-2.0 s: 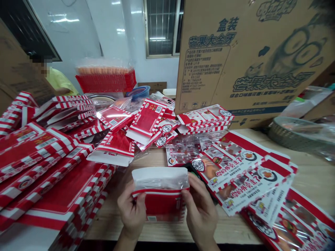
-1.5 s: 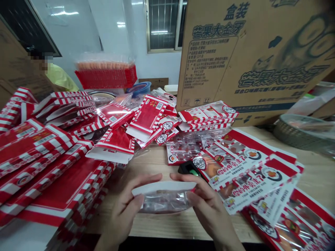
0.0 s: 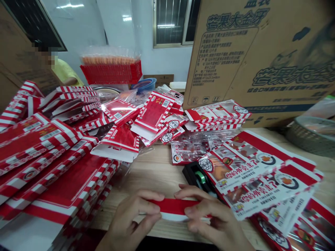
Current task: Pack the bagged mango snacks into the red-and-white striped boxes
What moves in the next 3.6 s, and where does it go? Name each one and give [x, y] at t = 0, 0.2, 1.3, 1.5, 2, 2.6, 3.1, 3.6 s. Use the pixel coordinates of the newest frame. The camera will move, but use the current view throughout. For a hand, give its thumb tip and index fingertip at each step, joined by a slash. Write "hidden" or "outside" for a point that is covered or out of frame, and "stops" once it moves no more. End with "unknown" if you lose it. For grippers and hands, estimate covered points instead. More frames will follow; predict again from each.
red-and-white striped snack box: [174, 209] [173, 205] [171, 207] [171, 204] [163, 196] [177, 210] [180, 210] [182, 216]
black tape dispenser with green roll: [198, 177] [198, 177] [198, 177] [212, 189] [201, 187] [199, 181] stops
left hand: [156, 211]/[157, 213] [155, 201]/[158, 205] [157, 207]/[153, 212] [156, 208]/[154, 212] [147, 202]/[152, 205] [162, 222]/[171, 227] [174, 242]/[196, 244] [169, 236]/[186, 245]
right hand: [187, 226]/[184, 220] [187, 211]/[183, 210] [219, 197]/[213, 200] [213, 199]/[211, 205] [209, 211]/[206, 216] [202, 229]/[198, 241] [203, 237]/[199, 249] outside

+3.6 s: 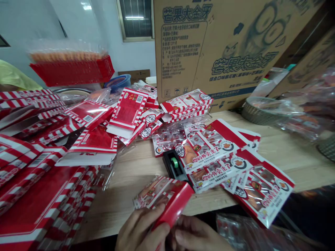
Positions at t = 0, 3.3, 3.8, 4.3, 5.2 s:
red-and-white striped snack box: [164, 201] [127, 176] stops
red-and-white striped snack box: [209, 145] [162, 194] [160, 195] [162, 201] [165, 199]
left hand: [151, 223]/[164, 225] [152, 202]/[150, 188] [135, 204]/[128, 200] [138, 194]/[142, 196] [135, 193]/[142, 184]
right hand: [178, 238]/[169, 239] [180, 204]/[188, 191] [185, 202]/[181, 195] [186, 203]/[178, 202] [175, 198]/[173, 182]

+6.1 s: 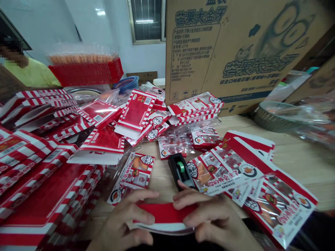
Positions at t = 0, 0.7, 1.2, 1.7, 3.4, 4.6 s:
red-and-white striped snack box: [163, 217] [168, 197] [164, 190] [172, 203] [130, 178] [131, 174]
red-and-white striped snack box: [228, 168] [228, 168] [228, 168] [228, 168] hidden [156, 200]
left hand: [150, 230]/[151, 222] [152, 206]/[160, 208] [151, 199]/[159, 198] [160, 215]/[167, 217] [134, 205]/[141, 189] unknown
right hand: [196, 240]/[186, 224] [194, 185]/[189, 185] [193, 197]/[190, 204] [190, 214]/[203, 179] unknown

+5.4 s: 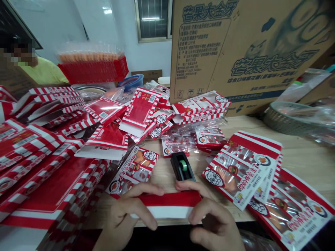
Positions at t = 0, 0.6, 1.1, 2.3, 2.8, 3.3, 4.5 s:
red-and-white striped snack box: [166, 206] [160, 207] [163, 211] hidden hidden [152, 193] [160, 191]
left hand: [142, 211]/[155, 228] [145, 212]/[153, 209] [146, 226]/[156, 215] unknown
right hand: [189, 218]/[190, 225] [184, 214]/[182, 214] [195, 221]/[185, 217] [194, 181]/[191, 188] [203, 176]/[199, 185] [190, 176]/[188, 179] [212, 200]/[206, 203]

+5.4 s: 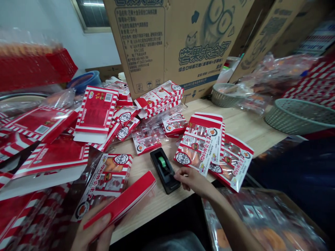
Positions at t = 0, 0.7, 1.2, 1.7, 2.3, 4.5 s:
red-and-white striped snack box: [122, 202] [122, 203] [136, 204] [145, 206] [143, 199] [124, 211]
left hand: [106, 219]/[109, 218] [108, 218]/[108, 219] [121, 225]/[127, 223] [126, 227]/[144, 212] [129, 213]/[143, 196] [98, 238]/[113, 212]
right hand: [173, 174]/[179, 179] [178, 194]/[178, 202] [171, 217]/[172, 226] [150, 213]/[159, 227] [149, 201]/[157, 218] [151, 214]/[145, 227]

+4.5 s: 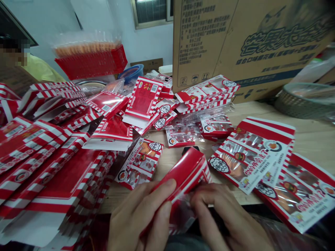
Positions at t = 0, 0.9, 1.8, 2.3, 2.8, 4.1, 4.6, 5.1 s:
red-and-white striped snack box: [178, 187] [169, 177] [140, 164] [140, 164] [137, 162] stops
red-and-white striped snack box: [251, 153] [251, 153] [251, 153] [248, 153] [203, 179] [174, 191] [170, 188] [165, 198]
left hand: [159, 199]/[174, 183] [145, 213]/[156, 207] [145, 193]/[150, 181] [149, 187]/[159, 178] [183, 196]/[184, 172] [149, 195]/[160, 205] [155, 205]/[155, 175] [155, 221]/[170, 201]
right hand: [199, 201]/[194, 209] [210, 171]/[188, 158] [172, 174]/[170, 159] [252, 146]/[274, 147] [194, 216]/[201, 185] [191, 201]/[191, 195] [183, 191]/[181, 185] [183, 202]/[177, 195]

